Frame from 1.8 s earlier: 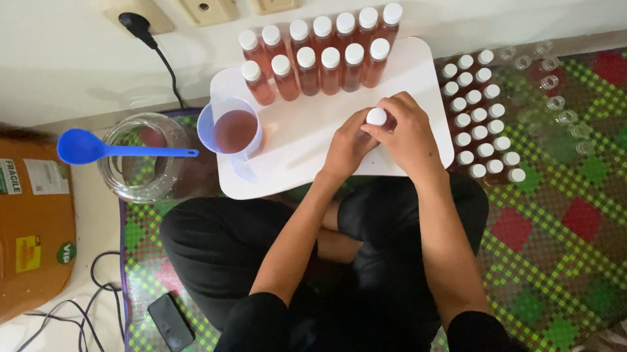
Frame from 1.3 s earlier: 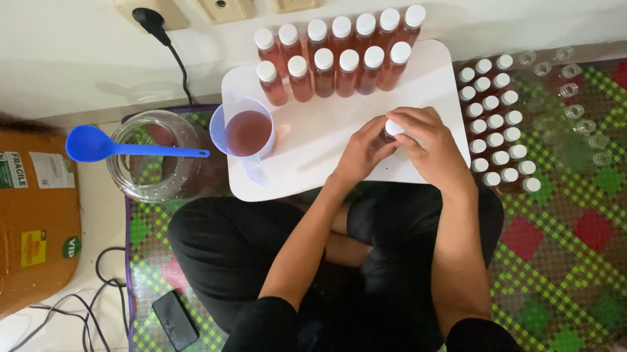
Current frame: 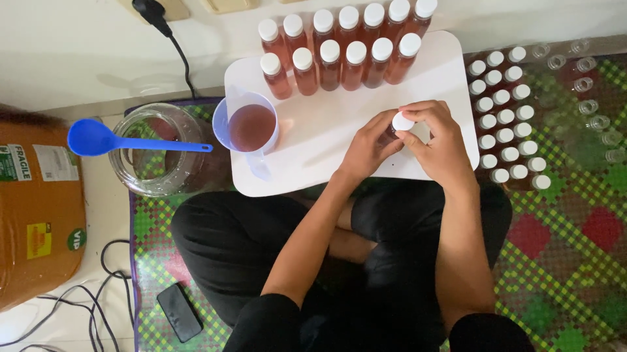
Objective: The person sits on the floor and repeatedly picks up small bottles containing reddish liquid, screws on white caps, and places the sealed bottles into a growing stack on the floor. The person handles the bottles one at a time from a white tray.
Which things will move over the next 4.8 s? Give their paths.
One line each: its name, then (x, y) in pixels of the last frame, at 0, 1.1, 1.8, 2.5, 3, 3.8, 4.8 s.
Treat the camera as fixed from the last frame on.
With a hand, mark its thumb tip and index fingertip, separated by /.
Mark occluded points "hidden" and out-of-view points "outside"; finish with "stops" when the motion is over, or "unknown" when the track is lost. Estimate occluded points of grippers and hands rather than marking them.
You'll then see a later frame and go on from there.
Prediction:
white-capped bottle of reddish liquid: (396, 129) (397, 128) (397, 128) (395, 128) (423, 128) (582, 72) (532, 58)
left hand: (409, 142)/(406, 109) (408, 141)/(405, 109) (408, 140)/(404, 107) (409, 141)/(405, 109) (428, 143)/(422, 101) (536, 98)/(588, 59) (516, 91)/(537, 71)
right hand: (396, 129)/(401, 117) (391, 128)/(402, 111) (390, 130)/(398, 111) (390, 129)/(399, 112) (416, 130)/(430, 113) (573, 76)/(591, 61) (534, 65)/(538, 73)

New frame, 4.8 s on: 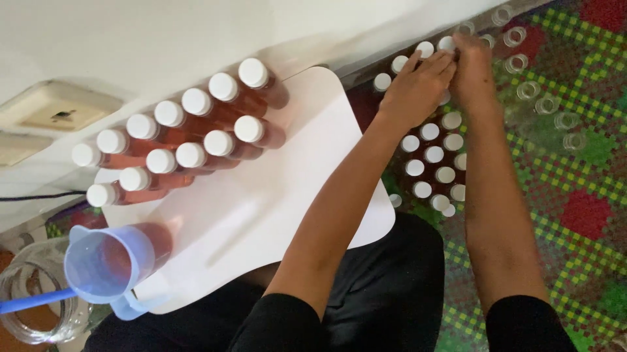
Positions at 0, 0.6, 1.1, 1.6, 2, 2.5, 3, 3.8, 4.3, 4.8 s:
white-capped bottle of reddish liquid: (260, 132) hidden hidden (255, 213) (253, 214) (257, 212) (253, 220) stops
left hand: (438, 90)/(453, 63) (296, 123)/(309, 100) (247, 148)/(266, 133) (256, 224)/(237, 202) (276, 228)/(248, 199) (278, 218)/(255, 194) (280, 222)/(256, 194) (279, 224)/(255, 197) stops
right hand: (454, 50)/(458, 61) (351, 106)/(348, 82) (264, 156)/(256, 135) (257, 212)/(254, 196) (240, 239)/(250, 203) (242, 230)/(235, 214) (241, 243)/(224, 230) (235, 249)/(238, 207) (233, 237)/(247, 215) (230, 237)/(239, 215)

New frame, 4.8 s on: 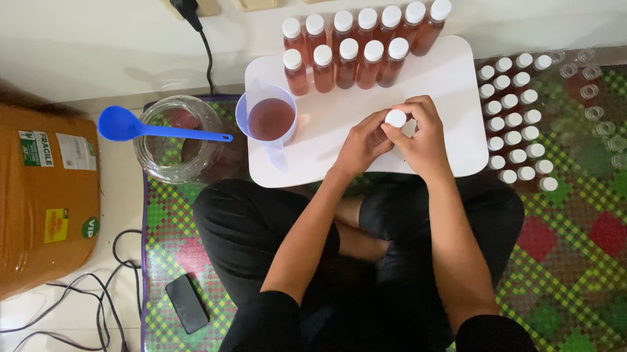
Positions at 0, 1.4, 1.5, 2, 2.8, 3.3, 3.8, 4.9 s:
white-capped bottle of reddish liquid: (391, 125) (391, 124) (391, 124) (389, 124) (575, 87) (560, 79) (541, 79) (537, 79)
left hand: (399, 141)/(397, 109) (401, 139)/(397, 108) (400, 140)/(396, 107) (401, 141)/(398, 106) (539, 109)/(585, 71) (518, 91)/(554, 80) (520, 92)/(544, 82) (378, 57)/(393, 48)
right hand: (382, 124)/(393, 110) (380, 118)/(398, 115) (380, 119)/(400, 116) (378, 122)/(395, 113) (557, 91)/(578, 76) (555, 82)/(564, 67) (541, 92)/(533, 76) (395, 62)/(390, 31)

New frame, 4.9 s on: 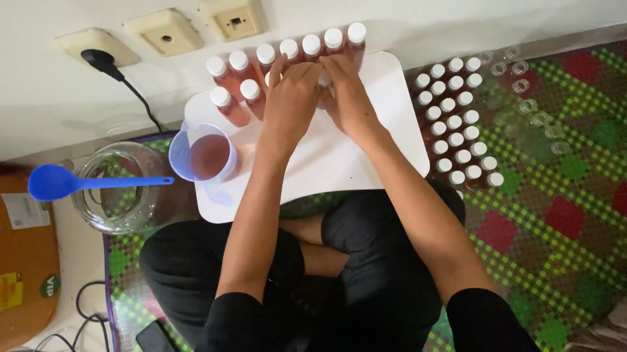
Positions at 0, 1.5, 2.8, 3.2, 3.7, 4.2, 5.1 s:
white-capped bottle of reddish liquid: (323, 84) (491, 97) (482, 95) stops
white-capped bottle of reddish liquid: (303, 90) (303, 90) (303, 82) (340, 90) (476, 92) (498, 114) (485, 111)
left hand: (307, 84)/(319, 74) (460, 111)/(488, 95) (290, 93)/(295, 94) (319, 104)/(328, 96) (443, 100)/(470, 99) (484, 126)/(497, 116) (378, 93)/(391, 77)
right hand: (325, 87)/(313, 59) (490, 99)/(494, 86) (294, 89)/(297, 78) (337, 98)/(329, 87) (470, 100)/(478, 76) (496, 114)/(500, 106) (416, 74)/(421, 58)

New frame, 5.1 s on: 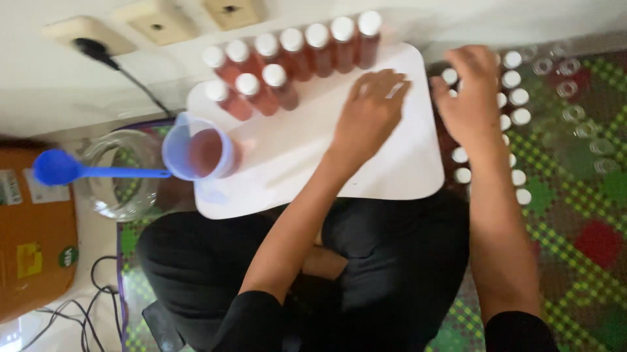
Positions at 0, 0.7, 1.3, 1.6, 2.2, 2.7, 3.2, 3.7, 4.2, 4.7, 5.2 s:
white-capped bottle of reddish liquid: (280, 86) (293, 98) (444, 114) (551, 134) (522, 144) (521, 142) (519, 136) stops
white-capped bottle of reddish liquid: (257, 94) (257, 94) (257, 94) (257, 94) (257, 94) (257, 94) (257, 94) (269, 94) (282, 95) (469, 98) (562, 159)
left hand: (392, 98)/(407, 81) (280, 109)/(289, 100) (417, 126)/(439, 107) (518, 141)/(550, 131) (489, 151)/(506, 156) (510, 159)/(516, 154) (419, 108)/(423, 85) (254, 88)/(261, 84) (263, 102)/(279, 96) (452, 105)/(467, 96) (517, 159)/(550, 163)
right hand: (438, 78)/(445, 60) (290, 98)/(298, 97) (444, 122)/(440, 93) (543, 135)/(557, 118) (522, 147)/(524, 136) (516, 149)/(527, 131) (454, 98)/(474, 84) (258, 102)/(260, 92) (279, 103)/(269, 96) (458, 103)/(469, 75) (558, 162)/(562, 150)

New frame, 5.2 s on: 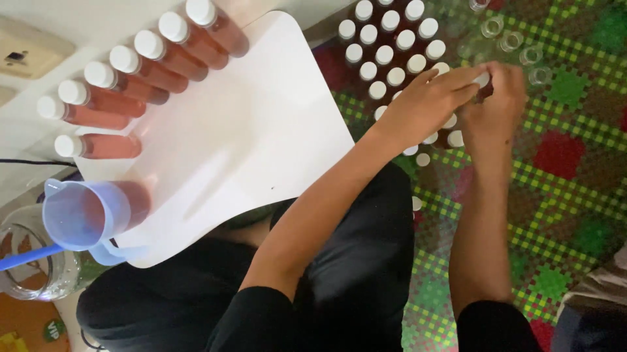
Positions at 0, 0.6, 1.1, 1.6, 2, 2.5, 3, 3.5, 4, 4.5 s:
white-capped bottle of reddish liquid: (482, 84) (455, 95) (451, 86) stops
white-capped bottle of reddish liquid: (98, 147) (98, 147) (98, 147) (156, 131) (213, 116) (304, 92) (511, 104) (473, 113) (464, 106) (464, 106)
left hand: (440, 97)/(471, 92) (434, 116)/(454, 105) (329, 84)/(338, 77) (70, 124)/(80, 128) (104, 122)/(117, 113) (297, 109)/(300, 84) (462, 107)/(510, 100) (457, 107)/(458, 120) (448, 108)/(447, 111) (315, 61)/(322, 57)
right hand: (476, 90)/(476, 76) (449, 98)/(453, 90) (353, 65)/(364, 41) (89, 148)/(56, 137) (93, 127)/(105, 137) (292, 90)/(305, 83) (495, 105)/(515, 116) (461, 122)/(472, 108) (464, 116)/(484, 93) (358, 69)/(365, 48)

